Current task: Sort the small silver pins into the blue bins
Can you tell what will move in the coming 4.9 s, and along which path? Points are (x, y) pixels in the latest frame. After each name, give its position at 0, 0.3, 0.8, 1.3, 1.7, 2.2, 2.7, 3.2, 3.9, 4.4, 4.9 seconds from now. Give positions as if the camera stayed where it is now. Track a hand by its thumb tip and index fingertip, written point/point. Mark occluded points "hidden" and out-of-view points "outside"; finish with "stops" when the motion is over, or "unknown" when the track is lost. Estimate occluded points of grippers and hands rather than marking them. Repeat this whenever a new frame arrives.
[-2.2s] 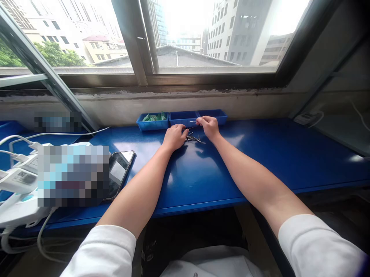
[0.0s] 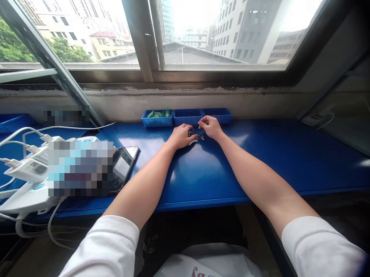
small silver pin: (198, 127) (194, 126) (193, 128) (192, 126) (199, 113) hidden hidden hidden hidden hidden hidden
small silver pin: hidden hidden hidden hidden hidden hidden hidden hidden (195, 128) (193, 126) (211, 109)
left hand: (197, 136)/(193, 128) (197, 131)/(198, 126) (194, 129)/(193, 130) (192, 126)/(192, 130) (195, 133)/(189, 128) (200, 139)/(195, 131) (198, 141)/(193, 130) (198, 140)/(193, 131) (194, 131)/(195, 127) (189, 127)/(191, 128) (190, 129)/(189, 126)
right hand: (197, 122)/(200, 124) (194, 125)/(195, 118) (194, 128)/(196, 128) (194, 126)/(194, 127) (198, 124)/(198, 113) (196, 125)/(198, 116) (194, 133)/(195, 132) (195, 132)/(195, 134) (198, 122)/(200, 131) (194, 123)/(195, 126) (207, 123)/(209, 113)

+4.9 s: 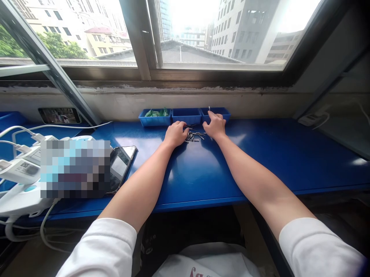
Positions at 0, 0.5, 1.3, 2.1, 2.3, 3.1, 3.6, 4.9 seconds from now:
small silver pin: hidden hidden hidden (193, 126) (192, 126) (214, 110) hidden hidden
left hand: (188, 128)/(187, 126) (195, 133)/(191, 129) (198, 139)/(193, 132) (190, 127)/(191, 129) (188, 126)/(190, 129) (190, 132)/(188, 127) (197, 139)/(192, 130) (190, 128)/(192, 129)
right hand: (206, 122)/(208, 112) (203, 124)/(208, 114) (194, 131)/(195, 133) (194, 119)/(195, 130) (195, 118)/(195, 127) (205, 120)/(211, 111) (201, 123)/(205, 116) (196, 118)/(198, 131)

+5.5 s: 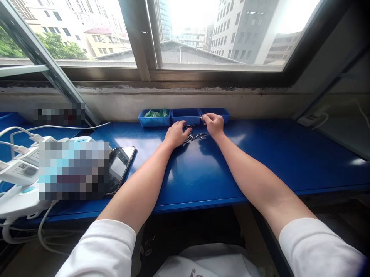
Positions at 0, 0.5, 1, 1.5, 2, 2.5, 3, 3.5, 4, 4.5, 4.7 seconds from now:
small silver pin: hidden hidden hidden hidden (200, 130) (195, 127) (193, 126) (204, 116) hidden hidden hidden
left hand: (190, 129)/(186, 122) (193, 134)/(188, 128) (196, 139)/(191, 131) (196, 139)/(191, 134) (195, 139)/(191, 133) (193, 132)/(191, 124) (187, 127)/(189, 128) (192, 130)/(186, 126) (194, 134)/(187, 130) stops
right hand: (204, 115)/(202, 118) (206, 126)/(211, 114) (199, 132)/(199, 132) (195, 134)/(196, 135) (199, 133)/(198, 133) (201, 123)/(200, 130) (195, 120)/(196, 128) (203, 119)/(203, 116) (204, 126)/(211, 114) (200, 134)/(201, 132) (200, 133)/(201, 134)

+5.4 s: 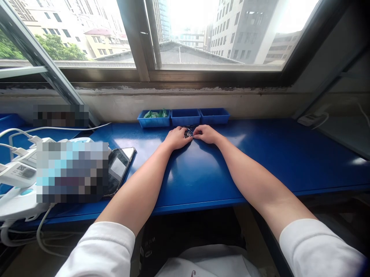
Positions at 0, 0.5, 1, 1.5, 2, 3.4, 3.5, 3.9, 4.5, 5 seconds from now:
small silver pin: hidden (192, 131) (193, 127) (192, 123) hidden hidden hidden hidden hidden hidden
left hand: (192, 137)/(188, 131) (194, 135)/(188, 129) (190, 127)/(191, 128) (189, 127)/(189, 125) (192, 133)/(186, 130) (192, 137)/(187, 130) (192, 136)/(187, 130) (189, 129)/(190, 129) (192, 129)/(193, 129) (189, 127)/(188, 126)
right hand: (195, 137)/(193, 137) (195, 132)/(194, 134) (195, 123)/(198, 133) (197, 120)/(196, 122) (208, 124)/(215, 111) (194, 134)/(195, 134) (193, 132)/(194, 133) (194, 126)/(193, 129) (192, 124)/(193, 132) (193, 121)/(193, 124)

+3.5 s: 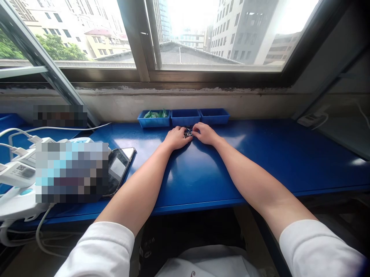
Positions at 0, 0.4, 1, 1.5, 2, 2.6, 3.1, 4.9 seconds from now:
left hand: (192, 136)/(187, 130) (189, 129)/(190, 129) (192, 129)/(193, 129) (189, 127)/(188, 126) (194, 135)/(189, 133) (197, 140)/(192, 133) (197, 141)/(187, 130) unknown
right hand: (193, 133)/(194, 133) (194, 126)/(193, 129) (192, 124)/(193, 132) (193, 122)/(193, 124) (194, 129)/(197, 116) (197, 130)/(196, 128) (197, 139)/(194, 134) (187, 129)/(187, 128)

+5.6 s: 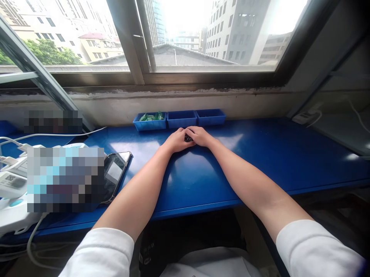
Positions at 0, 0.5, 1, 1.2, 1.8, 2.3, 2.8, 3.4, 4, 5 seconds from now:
left hand: (195, 144)/(191, 135) (195, 142)/(190, 134) (195, 143)/(192, 135) (195, 143)/(192, 136) (188, 131)/(190, 131) (186, 129)/(188, 129) (189, 134)/(185, 131) (193, 139)/(188, 133) (194, 140)/(189, 135) (190, 135)/(187, 134)
right hand: (186, 131)/(184, 133) (192, 134)/(187, 134) (190, 135)/(190, 136) (189, 134)/(188, 136) (190, 128)/(190, 132) (190, 127)/(189, 127) (200, 123)/(203, 115) (200, 129)/(204, 116) (200, 127)/(204, 116) (216, 124)/(212, 123)

